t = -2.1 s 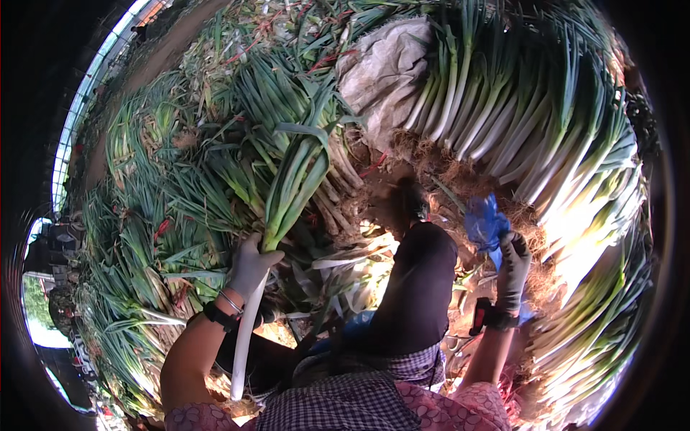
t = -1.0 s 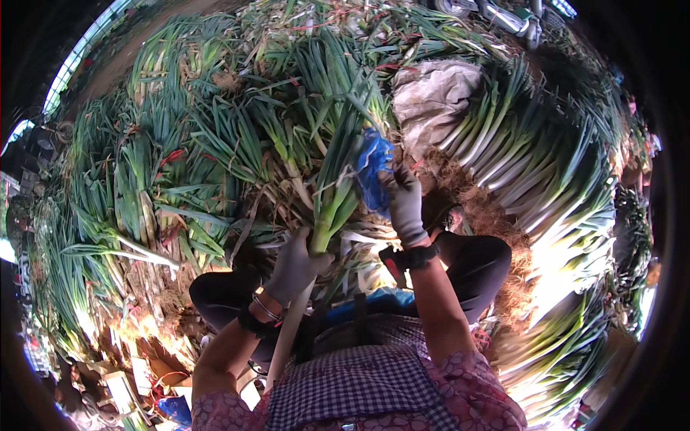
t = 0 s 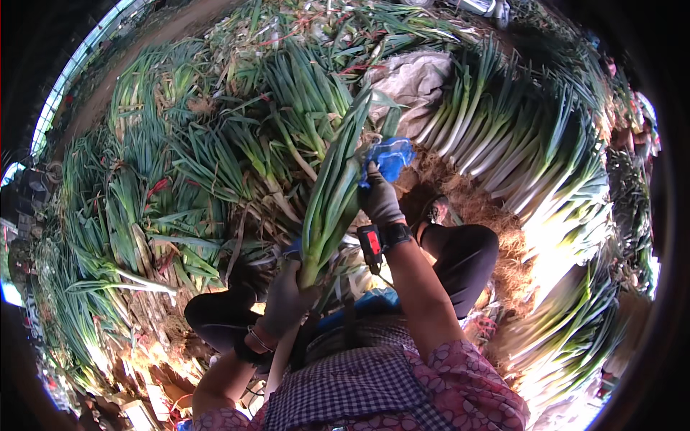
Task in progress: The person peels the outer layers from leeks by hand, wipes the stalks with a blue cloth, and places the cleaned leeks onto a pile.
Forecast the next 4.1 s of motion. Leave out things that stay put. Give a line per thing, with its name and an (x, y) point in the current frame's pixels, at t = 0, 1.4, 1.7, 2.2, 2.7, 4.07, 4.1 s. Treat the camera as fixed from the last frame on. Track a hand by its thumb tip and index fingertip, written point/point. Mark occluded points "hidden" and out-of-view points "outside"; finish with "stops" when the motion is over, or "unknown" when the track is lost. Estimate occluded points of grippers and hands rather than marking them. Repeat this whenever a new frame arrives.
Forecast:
leek with long white stalk: (312, 262) (280, 291) (277, 283) (171, 241) (190, 126) hidden hidden
blue cloth: (389, 158) (300, 238) (375, 169) (388, 205) (396, 197) (377, 215) (377, 218)
left hand: (317, 284)/(306, 265) (276, 292)/(293, 297) (267, 296)/(289, 295) (164, 241)/(180, 234) (174, 112)/(180, 118) (284, 310)/(290, 302) (279, 322)/(285, 314)
right hand: (361, 171)/(353, 173) (311, 234)/(303, 212) (328, 204)/(333, 183) (329, 241)/(332, 219) (301, 245)/(301, 209) (352, 233)/(356, 223) (350, 236)/(356, 227)

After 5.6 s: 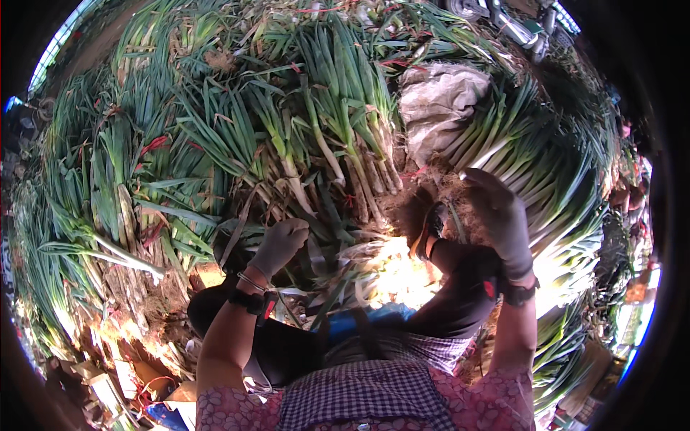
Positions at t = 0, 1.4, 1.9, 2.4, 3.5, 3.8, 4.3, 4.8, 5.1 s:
slender leek with green leaves: (350, 153) (354, 152) (358, 156) (369, 200) (283, 197) (300, 219) (281, 190) (274, 200) (276, 200)
left hand: (305, 230)/(308, 232) (324, 237)/(327, 232) (332, 222)/(332, 215) (329, 173)/(355, 174) (261, 184)/(266, 166) (270, 184)/(261, 165) (259, 171)/(275, 155) (259, 182)/(273, 172) (268, 185)/(270, 172)
right hand: (472, 201)/(471, 179) (372, 210)/(391, 201) (370, 227)/(370, 233) (443, 333)/(433, 321) (266, 211)/(288, 175) (293, 238)/(304, 217) (322, 252)/(318, 224) (272, 207)/(274, 200) (276, 211)/(272, 210)

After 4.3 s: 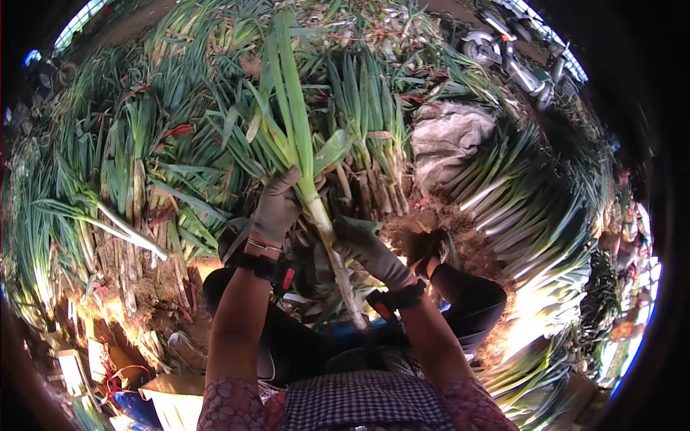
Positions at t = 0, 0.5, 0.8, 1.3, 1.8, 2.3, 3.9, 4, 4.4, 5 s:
slender leek with green leaves: (307, 189) (296, 199) (297, 199) (254, 187) (280, 192) (291, 195) (229, 191) (231, 190) (230, 190) (241, 177)
left hand: (293, 167)/(307, 157) (286, 180)/(298, 174) (294, 183)/(296, 173) (249, 167)/(257, 165) (275, 184)/(287, 179) (290, 189)/(296, 170) (229, 171)/(224, 163) (234, 169)/(229, 162) (222, 164)/(218, 162) (241, 162)/(249, 162)
right hand: (336, 251)/(334, 226) (297, 203)/(296, 198) (298, 208)/(294, 207) (351, 265)/(356, 247) (284, 218)/(296, 190) (304, 222)/(308, 206) (349, 282)/(353, 260) (339, 276)/(344, 252) (386, 279)/(386, 273) (330, 272)/(326, 265)

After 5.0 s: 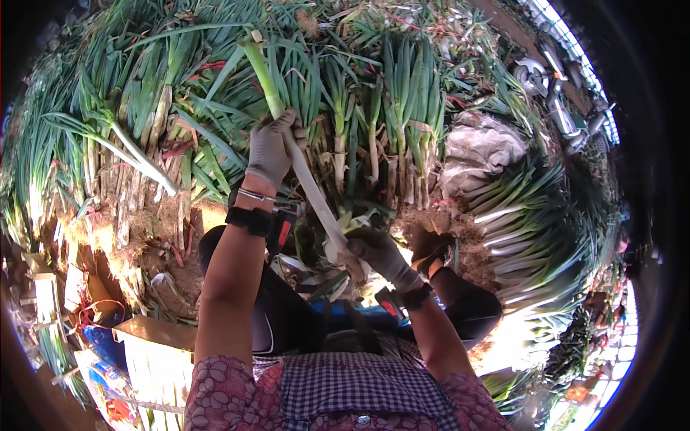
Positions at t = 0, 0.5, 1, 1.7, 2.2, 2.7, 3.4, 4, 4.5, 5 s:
slender leek with green leaves: (284, 125) (277, 111) (300, 122) (312, 127) (302, 126) (304, 131) (319, 100) (116, 139) stops
thick leek with curved stalk: (340, 138) (340, 138) (340, 138) (340, 138) (340, 138) (340, 138) (340, 138) (340, 138) (373, 90) (440, 74)
left hand: (287, 109)/(295, 112) (274, 104)/(282, 106) (312, 118)/(308, 116) (324, 119)/(322, 117) (321, 118)/(321, 124) (320, 122)/(319, 128) (336, 103)/(331, 114) (141, 181)/(142, 182) (207, 119)/(214, 101) (347, 174)/(348, 171)
right hand: (350, 246)/(345, 237) (356, 234)/(373, 200) (324, 172)/(338, 158) (362, 228)/(372, 211) (373, 279)/(378, 270) (364, 274)/(363, 266) (374, 271)/(372, 263) (333, 213)/(340, 200) (332, 200)/(343, 191) (349, 193)/(344, 195)

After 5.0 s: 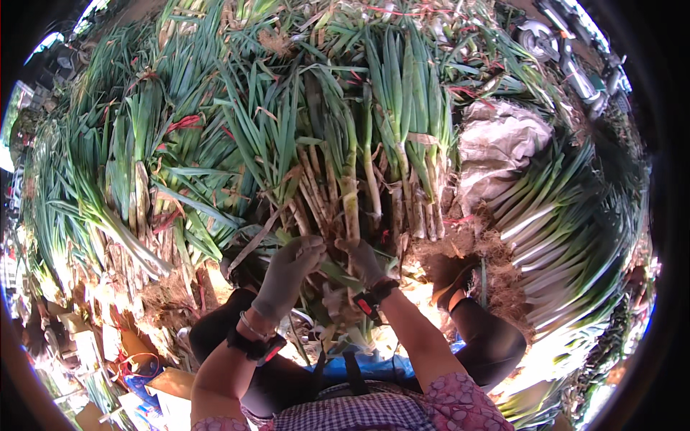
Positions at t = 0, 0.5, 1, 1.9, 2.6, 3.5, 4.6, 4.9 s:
thick leek with curved stalk: (348, 178) (306, 254) (267, 267) (253, 268) (266, 250) (250, 267) (271, 264) (218, 243)
left hand: (314, 250)/(321, 239) (284, 199)/(309, 187) (271, 227)/(290, 207) (254, 196)/(268, 196) (250, 203)/(261, 196) (253, 214)/(260, 206) (294, 240)/(298, 226) (245, 207)/(250, 202)
right hand: (341, 244)/(337, 243) (352, 311)/(354, 291) (284, 256)/(286, 225) (331, 280)/(322, 275) (340, 296)/(367, 257) (328, 277)/(330, 272) (294, 260)/(312, 245) (341, 298)/(348, 287)

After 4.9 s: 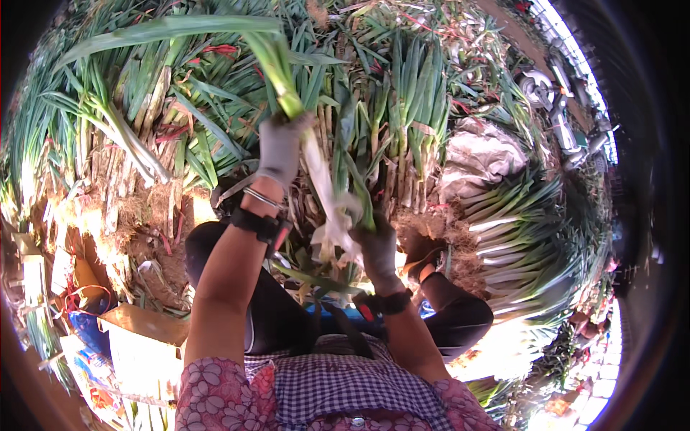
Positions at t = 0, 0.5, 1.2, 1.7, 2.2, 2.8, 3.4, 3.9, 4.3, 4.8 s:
thick leek with curved stalk: (300, 124) (283, 114) (287, 110) (213, 81) (308, 104) (355, 130) (319, 126) (300, 129) (322, 130) (335, 132)
left hand: (316, 113)/(315, 114) (272, 86)/(291, 92) (293, 81)/(293, 89) (218, 45)/(218, 56) (320, 102)/(323, 94) (351, 113)/(368, 118) (324, 103)/(324, 104) (305, 100)/(303, 99) (320, 104)/(327, 103) (340, 115)/(349, 115)
right hand: (356, 230)/(363, 222) (314, 234)/(321, 201) (383, 253)/(369, 253) (459, 306)/(456, 305) (372, 248)/(374, 248) (343, 177)/(359, 162) (384, 195)/(388, 189) (367, 249)/(381, 224) (331, 199)/(342, 182) (354, 200)/(364, 199)

